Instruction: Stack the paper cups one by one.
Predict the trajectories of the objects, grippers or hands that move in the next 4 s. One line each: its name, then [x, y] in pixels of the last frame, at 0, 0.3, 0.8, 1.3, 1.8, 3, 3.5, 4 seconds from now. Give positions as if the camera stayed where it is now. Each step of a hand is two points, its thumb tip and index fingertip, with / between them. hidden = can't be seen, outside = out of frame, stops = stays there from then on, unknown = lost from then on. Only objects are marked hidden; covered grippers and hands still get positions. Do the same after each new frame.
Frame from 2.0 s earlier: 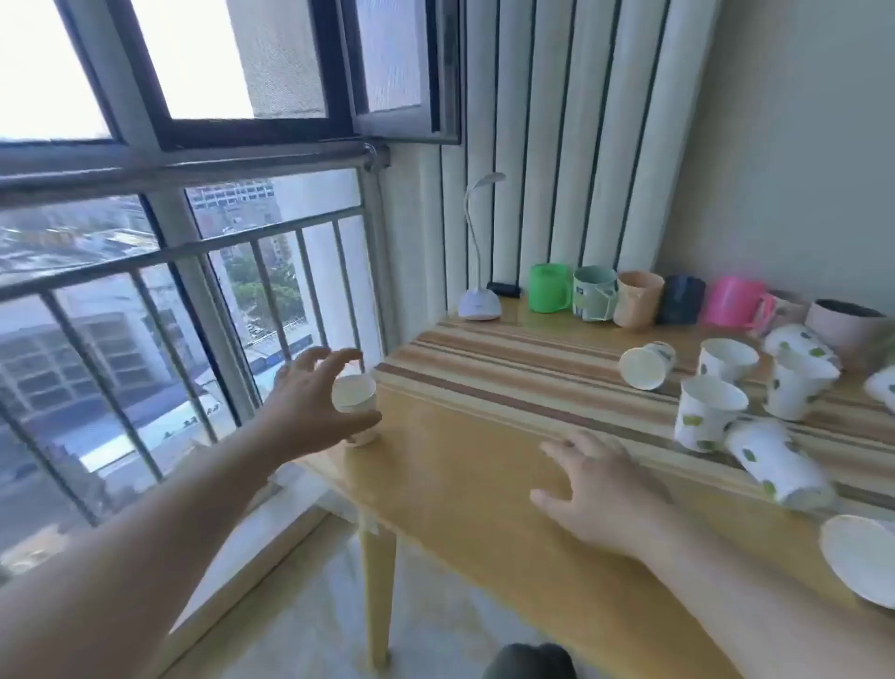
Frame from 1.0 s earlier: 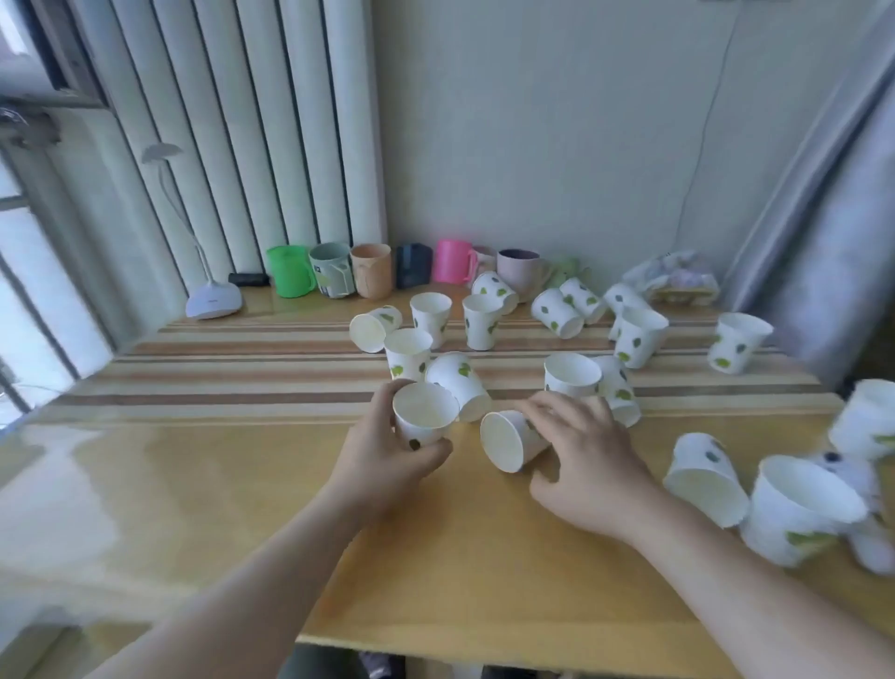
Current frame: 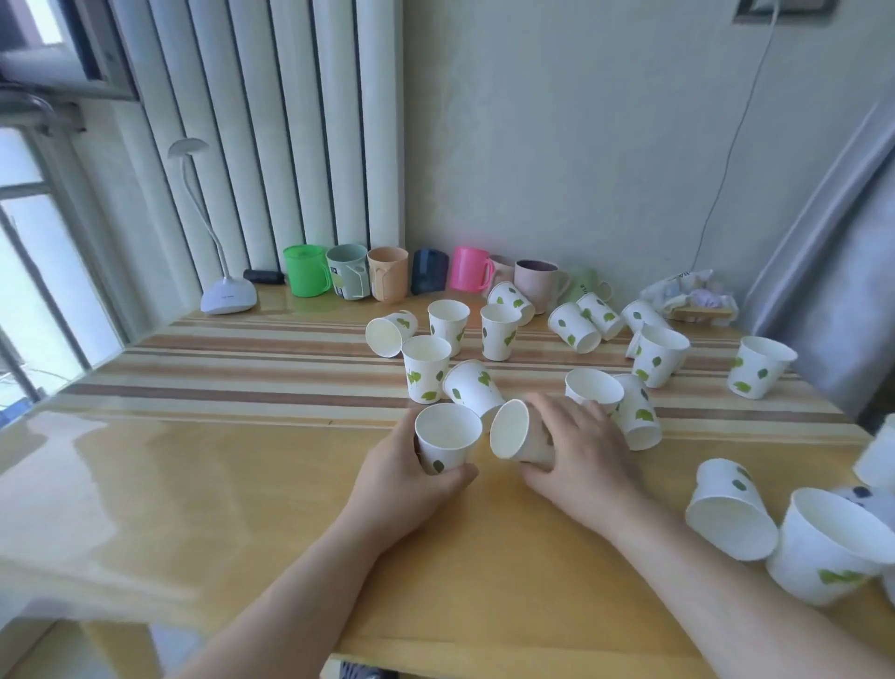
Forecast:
leaf-print paper cup: [447, 438] [449, 440] [440, 434] [396, 418] [398, 420] [429, 447] [404, 433] [415, 439]
leaf-print paper cup: [522, 433] [509, 366] hidden hidden hidden hidden hidden hidden
leaf-print paper cup: [474, 388] [474, 388] [474, 388] [467, 387] [426, 342] hidden hidden hidden
leaf-print paper cup: [593, 392] [593, 392] [593, 392] [593, 392] [593, 392] [586, 402] [448, 375] hidden
left hand: [476, 468]/[455, 410] [474, 472]/[451, 409] [467, 465]/[449, 411] [422, 444]/[402, 391] [420, 448]/[402, 391] [452, 482]/[432, 429] [429, 459]/[420, 395] [432, 463]/[418, 432]
right hand: [524, 463]/[524, 404] [510, 376]/[513, 344] [502, 445]/[488, 390] [454, 404]/[480, 362] [401, 376]/[440, 305] [563, 393]/[626, 351] [432, 383]/[480, 318] [516, 405]/[534, 355]

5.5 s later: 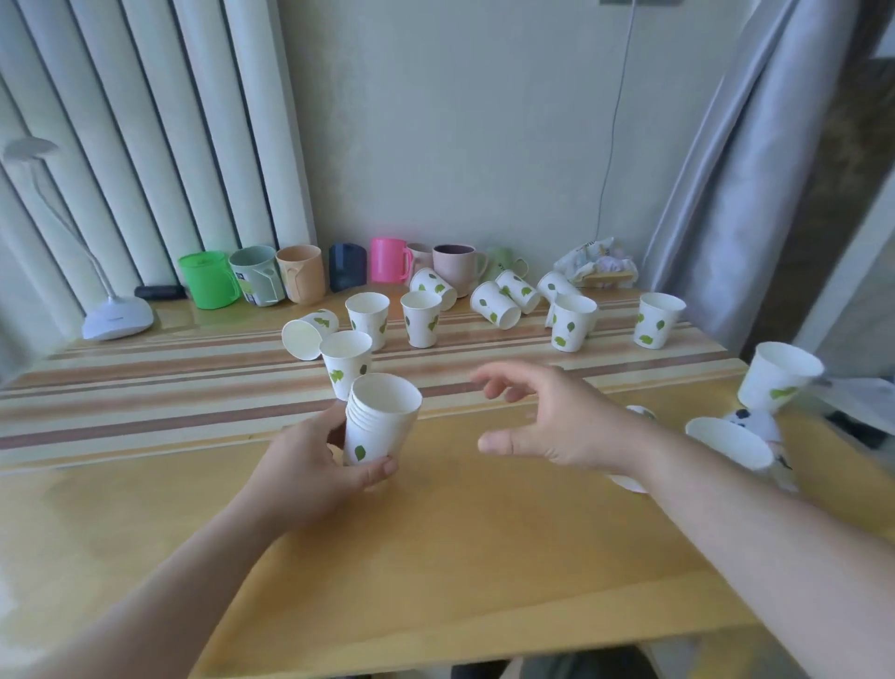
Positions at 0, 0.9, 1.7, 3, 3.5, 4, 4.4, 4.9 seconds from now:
leaf-print paper cup: [371, 440] [490, 445] [499, 449] [496, 452] [482, 441] [483, 445] [503, 435] [563, 406]
leaf-print paper cup: [635, 448] [600, 396] [553, 325] hidden hidden hidden hidden hidden
leaf-print paper cup: [729, 447] [729, 447] [729, 447] [689, 439] [522, 359] [495, 388] hidden hidden
left hand: [395, 466]/[380, 427] [516, 464]/[487, 426] [528, 471]/[503, 432] [522, 473]/[499, 432] [508, 457]/[483, 413] [513, 455]/[484, 431] [531, 452]/[498, 426] [593, 415]/[559, 397]
right hand: [478, 447]/[467, 380] [598, 365]/[592, 379] [561, 322]/[546, 295] [661, 446]/[691, 402] [500, 369]/[521, 312] [509, 431]/[525, 343] [789, 369]/[821, 326] [744, 379]/[805, 344]

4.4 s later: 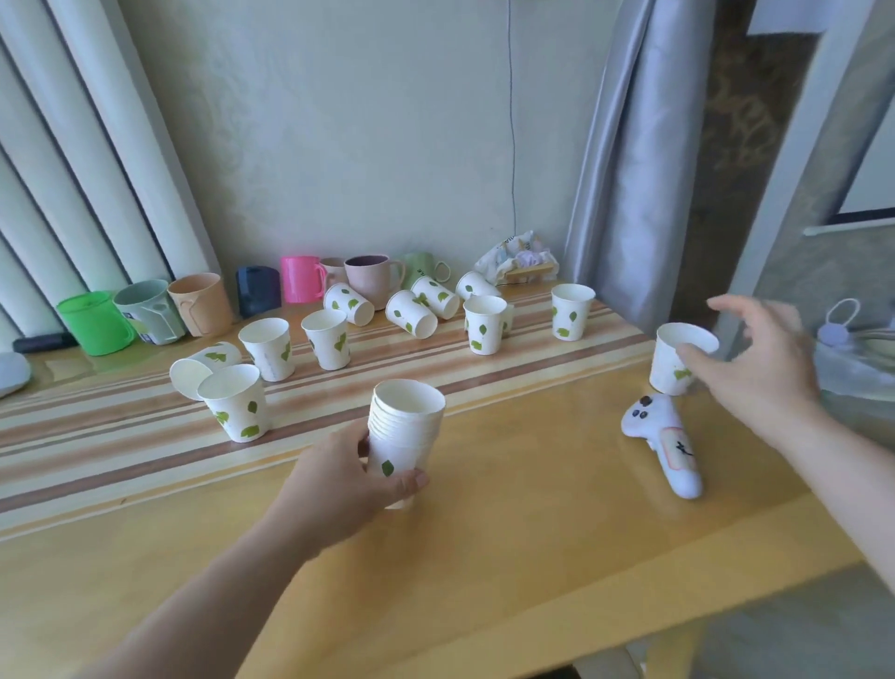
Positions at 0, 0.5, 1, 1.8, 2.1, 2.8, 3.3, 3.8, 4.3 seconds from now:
leaf-print paper cup: [397, 461] [463, 419] [447, 414] [367, 398] [363, 385] [364, 387] [278, 454] [137, 505] [127, 497]
leaf-print paper cup: [680, 358] [684, 352] [520, 292] hidden hidden hidden hidden hidden hidden
leaf-print paper cup: [484, 325] [484, 325] [484, 323] [485, 321] [484, 320] [373, 302] hidden hidden hidden
leaf-print paper cup: [236, 403] [236, 403] [236, 403] [236, 403] [236, 403] [236, 403] [236, 403] [239, 392] [244, 356]
left hand: [425, 476]/[394, 451] [492, 425]/[460, 410] [478, 419]/[449, 392] [392, 403]/[364, 392] [387, 386]/[361, 380] [387, 392]/[362, 376] [303, 468]/[284, 440] [165, 512]/[145, 487] [158, 503]/[133, 483]
right hand: [679, 353]/[703, 306] [649, 364]/[703, 322] [491, 305]/[510, 274] [475, 339]/[501, 301] [452, 324]/[498, 307] [355, 309]/[369, 280] [282, 409]/[297, 356] [185, 435]/[233, 359] [209, 381]/[232, 333]

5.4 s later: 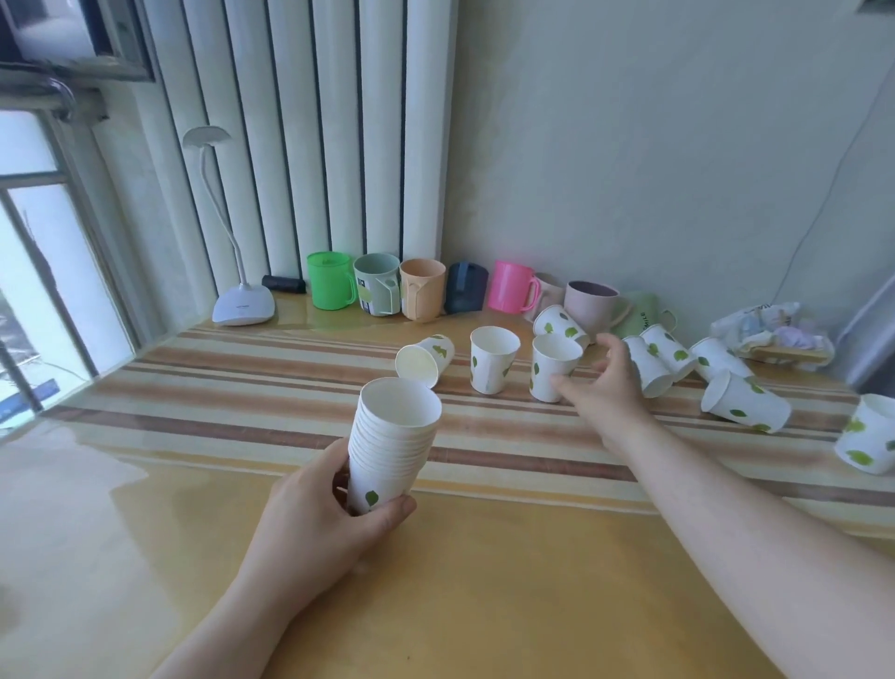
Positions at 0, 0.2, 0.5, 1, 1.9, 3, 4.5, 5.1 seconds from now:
leaf-print paper cup: [379, 490] [379, 489] [379, 488] [377, 493] [378, 483] [377, 497] [380, 488] [446, 472]
leaf-print paper cup: [554, 367] [553, 365] [568, 367] [436, 360] hidden hidden hidden hidden
leaf-print paper cup: [492, 360] [492, 360] [492, 360] [492, 359] [492, 357] [423, 397] hidden hidden
left hand: [406, 510]/[379, 474] [407, 510]/[384, 467] [406, 510]/[384, 466] [410, 513]/[382, 478] [408, 502]/[383, 471] [411, 516]/[389, 474] [411, 507]/[387, 473] [478, 491]/[439, 469]
right hand: [548, 379]/[586, 340] [528, 379]/[564, 342] [541, 378]/[575, 347] [411, 396]/[433, 333] [469, 368]/[516, 342] [398, 436]/[422, 370] [409, 382]/[416, 341] [704, 465]/[713, 417]

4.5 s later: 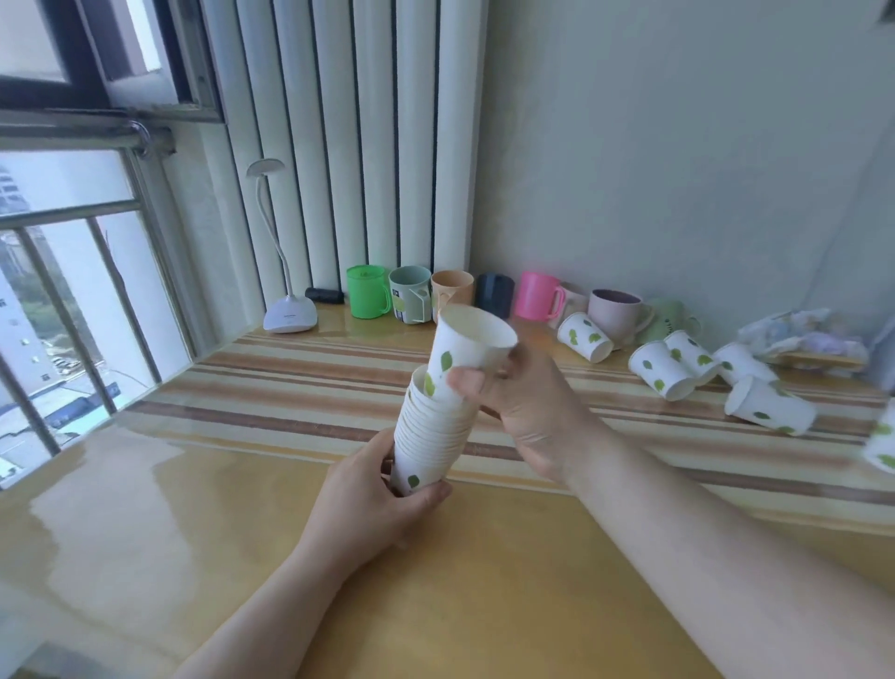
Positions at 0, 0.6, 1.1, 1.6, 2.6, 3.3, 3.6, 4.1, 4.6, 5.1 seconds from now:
leaf-print paper cup: [417, 473] [476, 461] [596, 426] stops
leaf-print paper cup: [882, 440] [882, 440] [882, 440] [882, 440] [882, 440] outside [822, 349] [654, 319] hidden hidden
left hand: [444, 491]/[423, 460] [505, 479]/[470, 460] [623, 439]/[594, 416] [625, 439]/[599, 417] [621, 438]/[591, 414] [627, 439]/[596, 412] [626, 440]/[597, 413] [623, 438]/[593, 408] [624, 435]/[594, 406] [625, 433]/[594, 399]
right hand: [444, 377]/[449, 342] [723, 460]/[731, 415] [783, 432]/[806, 382] [757, 433]/[784, 398] [725, 404]/[743, 366] [872, 425]/outside [796, 348]/[822, 332] [644, 332]/[651, 304] [719, 346]/[712, 343] [734, 369]/[751, 365]

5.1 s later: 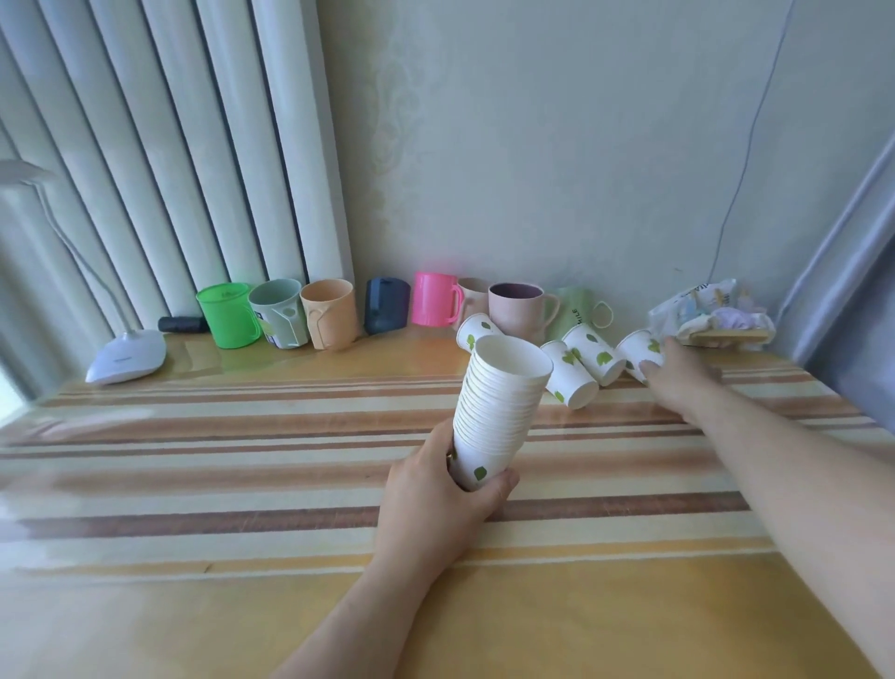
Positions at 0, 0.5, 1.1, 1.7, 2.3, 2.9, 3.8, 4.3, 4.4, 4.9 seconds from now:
leaf-print paper cup: [642, 353] [668, 330] [507, 359] hidden hidden hidden hidden hidden hidden hidden
leaf-print paper cup: [594, 353] [594, 353] [562, 374] [536, 391] [616, 351] [490, 347] hidden hidden hidden hidden
leaf-print paper cup: [568, 375] [568, 375] [568, 375] [568, 375] [568, 375] [568, 375] [525, 434] [647, 447] [656, 450] [667, 449]
left hand: [511, 474]/[476, 432] [511, 474]/[475, 441] [513, 477]/[474, 448] [494, 468]/[457, 457] [500, 466]/[462, 447] [499, 472]/[462, 450] stops
right hand: [643, 360]/[660, 353] [627, 365]/[643, 342] [502, 398]/[510, 341] [522, 369]/[543, 357] [584, 381]/[592, 361] [478, 374]/[488, 337] [525, 465]/[523, 456] [628, 514]/[644, 476] [625, 496]/[642, 452] [643, 468]/[670, 428]

